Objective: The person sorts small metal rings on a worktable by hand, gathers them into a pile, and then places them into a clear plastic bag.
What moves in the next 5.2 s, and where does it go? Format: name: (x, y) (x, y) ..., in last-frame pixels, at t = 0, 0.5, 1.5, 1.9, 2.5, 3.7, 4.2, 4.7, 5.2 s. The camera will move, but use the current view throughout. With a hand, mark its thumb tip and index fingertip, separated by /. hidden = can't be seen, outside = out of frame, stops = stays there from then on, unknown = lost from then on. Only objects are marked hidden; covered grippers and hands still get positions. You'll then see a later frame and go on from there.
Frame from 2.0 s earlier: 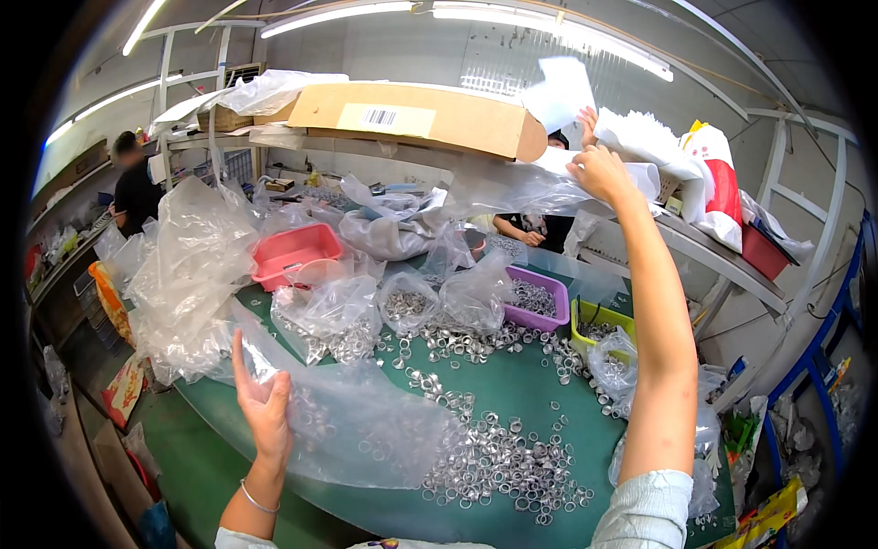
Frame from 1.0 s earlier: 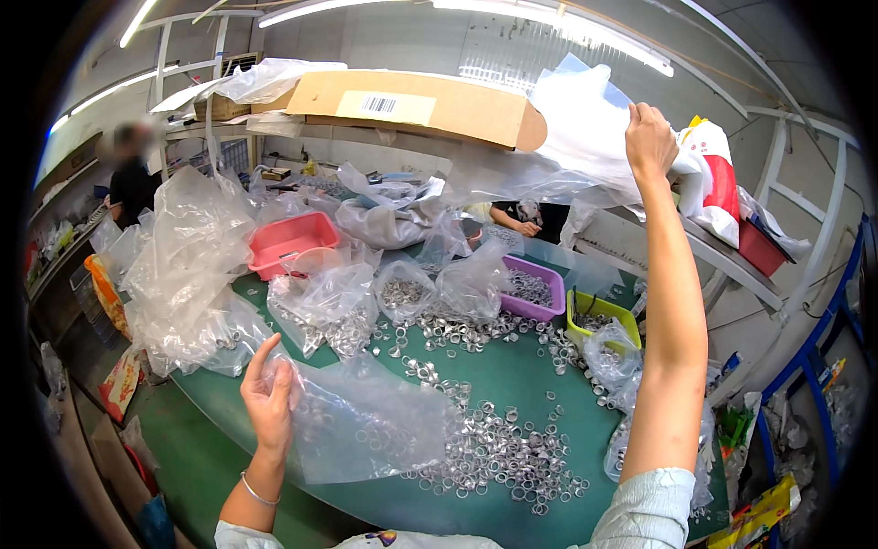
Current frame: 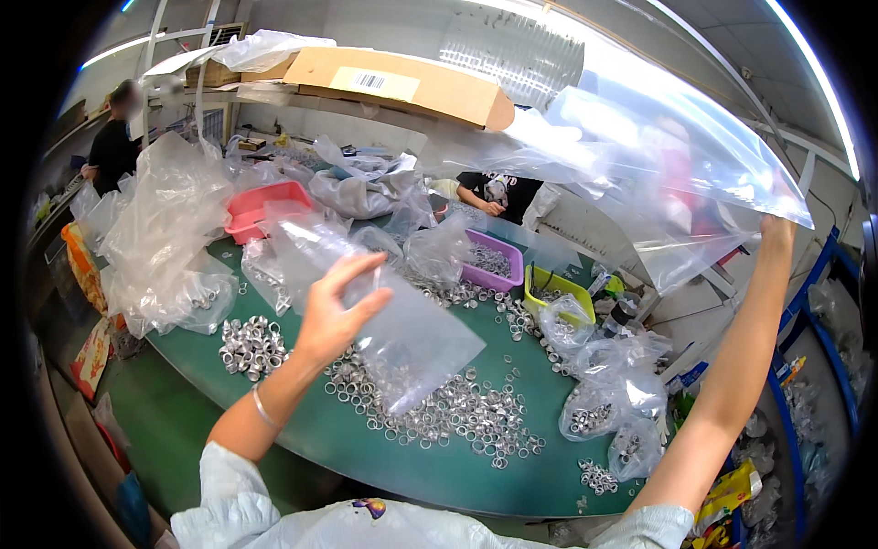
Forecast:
small clear plastic bag: (384, 313) (456, 419) (250, 185) (266, 234) (252, 198) (227, 216) (264, 238) stops
large clear plastic bag: (665, 162) (429, 289) (268, 181) (278, 226) (311, 177) (484, 303) (456, 280) (361, 444) (173, 454)
left hand: (390, 297)/(383, 258) (451, 382)/(442, 349) (270, 162)/(275, 155) (305, 237)/(295, 224) (277, 172)/(273, 178) (256, 230)/(262, 219) (432, 290)/(416, 309) (311, 333)/(310, 349) (92, 403)/(90, 398)
right hand: (776, 165)/(770, 163) (527, 255)/(523, 266) (438, 339)/(436, 340) (336, 291)/(346, 253) (367, 170)/(373, 177) (588, 315)/(577, 305) (527, 234)/(514, 265) (458, 336)/(474, 359) (283, 487)/(294, 482)

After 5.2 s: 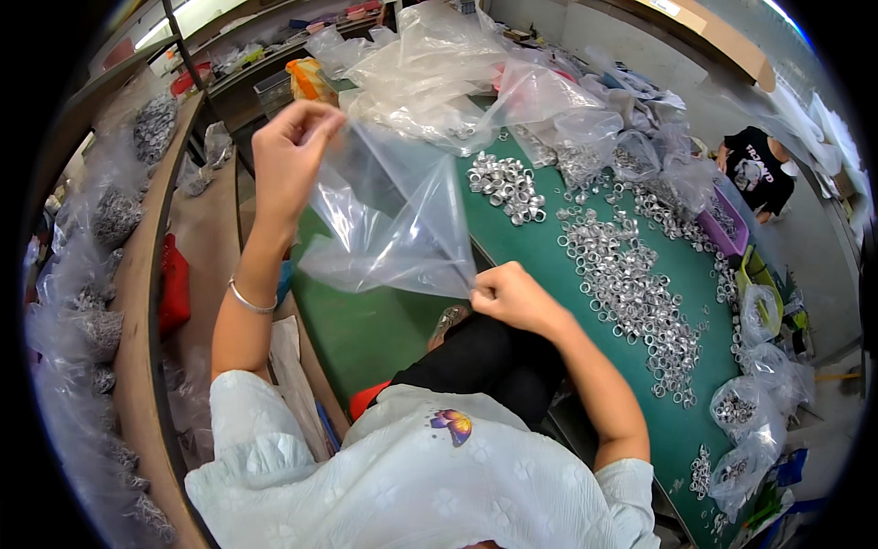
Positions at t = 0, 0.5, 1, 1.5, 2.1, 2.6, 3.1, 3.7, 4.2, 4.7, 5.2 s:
large clear plastic bag: (391, 213) (392, 251) (410, 236) (405, 256) (389, 267) (414, 279) (424, 264) (423, 226) (380, 87) (432, 36) (561, 57)
left hand: (340, 125)/(339, 123) (370, 236)/(371, 231) (374, 216)/(378, 215) (408, 214)/(411, 214) (419, 208)/(425, 204) (414, 216)/(419, 213) (413, 219)/(417, 217) (372, 200)/(378, 195) (327, 55)/(331, 47) (493, 9)/(503, 5) (610, 63)/(619, 62)
right hand: (482, 290)/(494, 291) (483, 215)/(511, 168) (489, 205)/(503, 179) (508, 197)/(519, 178) (514, 186)/(518, 176) (519, 178)/(529, 178) (547, 170)/(542, 174) (553, 180)/(551, 185) (527, 186)/(532, 178) (521, 208)/(524, 186) (504, 208)/(521, 191)

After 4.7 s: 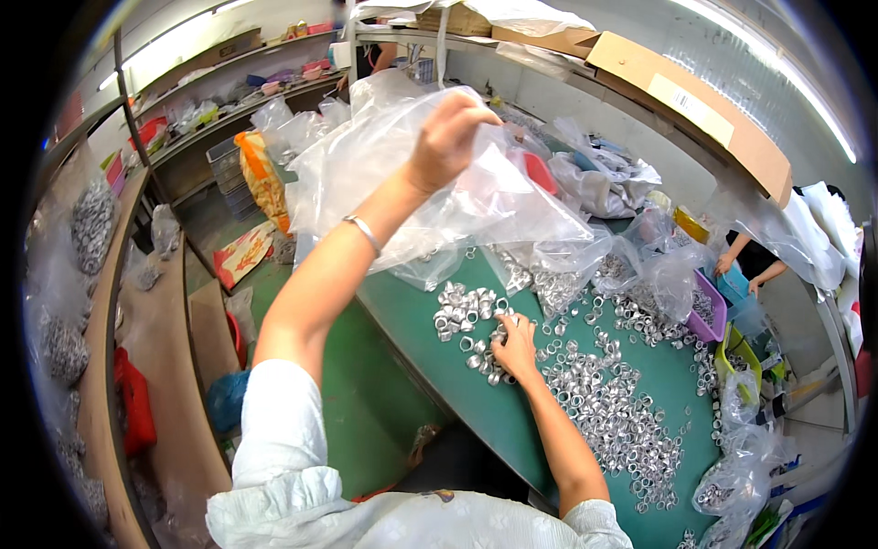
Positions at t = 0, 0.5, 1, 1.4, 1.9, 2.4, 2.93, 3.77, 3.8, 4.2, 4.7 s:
large clear plastic bag: (398, 178) (551, 172) (529, 224) (519, 207) (489, 138) (487, 190) (504, 198) stops
handful of silver rings: hidden hidden hidden hidden hidden hidden hidden hidden hidden (588, 350) (615, 380)
left hand: (481, 122)/(499, 119) (606, 170)/(618, 171) (533, 256)/(562, 207) (500, 172)/(507, 168) (478, 89)/(484, 87) (468, 196)/(483, 174) (517, 386)/(530, 364) (560, 392)/(562, 363) (561, 396)/(563, 367) (556, 398)/(559, 375) (568, 397)/(579, 378)
right hand: (498, 343)/(501, 317) (481, 348)/(499, 326) (481, 348)/(498, 330) (482, 347)/(498, 330) (484, 348)/(500, 330) (482, 345)/(499, 326) (540, 420)/(559, 396) (563, 359)/(570, 342) (561, 362)/(567, 346) (573, 351)/(579, 349) (622, 377)/(616, 365)

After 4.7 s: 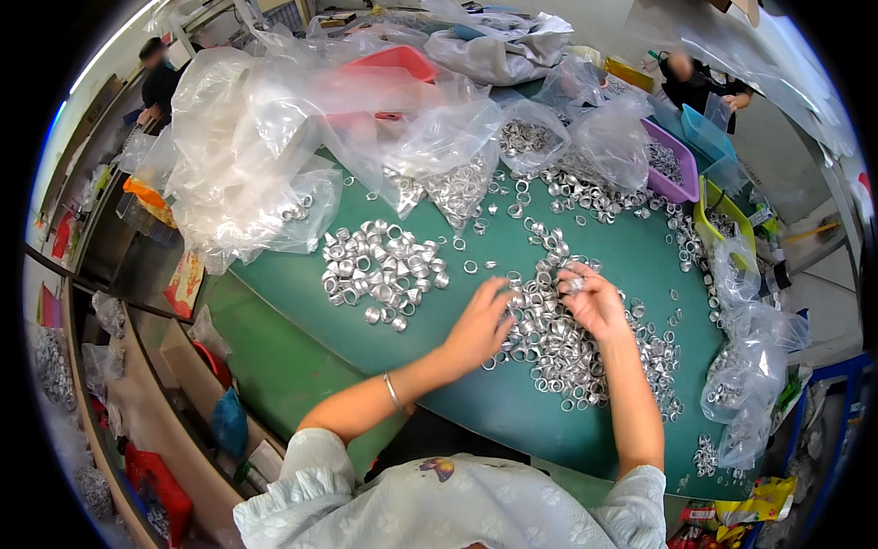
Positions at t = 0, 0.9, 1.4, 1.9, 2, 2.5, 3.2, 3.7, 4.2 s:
wide creased clear plastic bag: (609, 140) (609, 140) (629, 151) (631, 141) (653, 136) (707, 240) (675, 255) (579, 205) (410, 51)
handful of silver rings: (572, 283) (587, 271) (683, 166) hidden hidden hidden hidden hidden hidden
left hand: (515, 321)/(521, 294) (554, 263)/(568, 271) (550, 280)/(558, 264) (542, 299)/(550, 278) (543, 300)/(551, 275) (652, 328)/(624, 253) (565, 172)/(569, 172) (470, 141)/(481, 141) (275, 64)/(281, 61)
right hand: (579, 278)/(569, 263) (590, 269)/(580, 251) (667, 169)/(677, 153) (675, 131)/(678, 131) (706, 126)/(707, 131) (798, 202)/(783, 213) (804, 230)/(791, 238) (719, 250)/(714, 249) (638, 217)/(632, 195)

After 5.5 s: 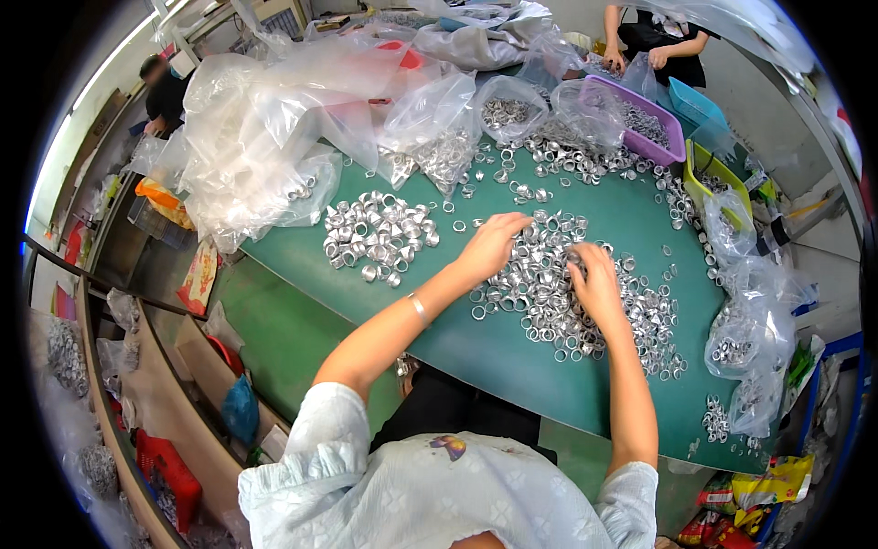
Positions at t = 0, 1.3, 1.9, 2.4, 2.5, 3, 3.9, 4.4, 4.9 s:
handful of silver rings: hidden (507, 235) (525, 224) (531, 221) (529, 222) (530, 225) (529, 226) (492, 252) (380, 223)
handful of silver rings: (576, 261) (572, 248) (587, 232) (619, 244) (615, 243) (570, 231) (555, 219) (563, 222) (433, 218)
left hand: (513, 245)/(527, 223) (521, 218)/(516, 229) (533, 235)/(534, 214) (527, 235)/(531, 222) (525, 234)/(532, 220) (525, 236)/(538, 221) (525, 239)/(535, 220) (491, 227)/(506, 241) (392, 221)/(385, 212)
right hand: (571, 270)/(575, 253) (567, 255)/(575, 247) (584, 238)/(584, 225) (601, 246)/(606, 238) (605, 227)/(599, 219) (567, 240)/(569, 228) (547, 227)/(558, 218) (557, 226)/(556, 225) (423, 222)/(424, 209)

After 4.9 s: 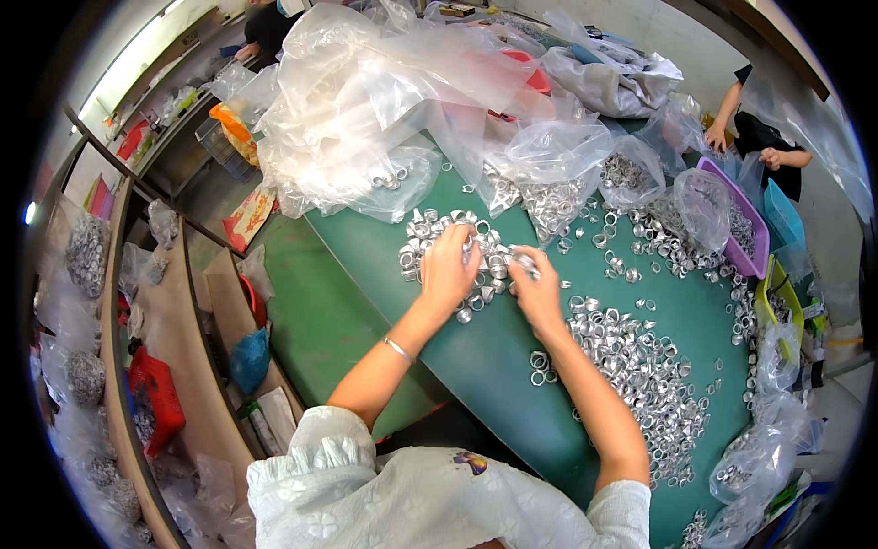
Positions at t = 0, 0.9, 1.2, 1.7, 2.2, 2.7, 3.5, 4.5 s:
handful of silver rings: hidden (610, 265) (614, 269) (600, 323) (595, 357) (556, 353) (570, 309) (539, 335)
handful of silver rings: hidden (636, 279) (641, 304) (630, 325) (622, 357) (642, 377) (621, 341) (662, 350)
left hand: (480, 252)/(475, 240) (594, 270)/(609, 256) (610, 272)/(618, 260) (621, 315)/(615, 324) (613, 350)/(611, 359) (566, 361)/(565, 350) (578, 300)/(589, 299) (548, 306)/(554, 324)
right hand: (512, 265)/(516, 250) (630, 288)/(638, 271) (630, 311)/(639, 293) (619, 331)/(630, 308) (613, 365)/(622, 344) (632, 384)/(643, 362) (614, 350)/(615, 342) (669, 350)/(666, 330)

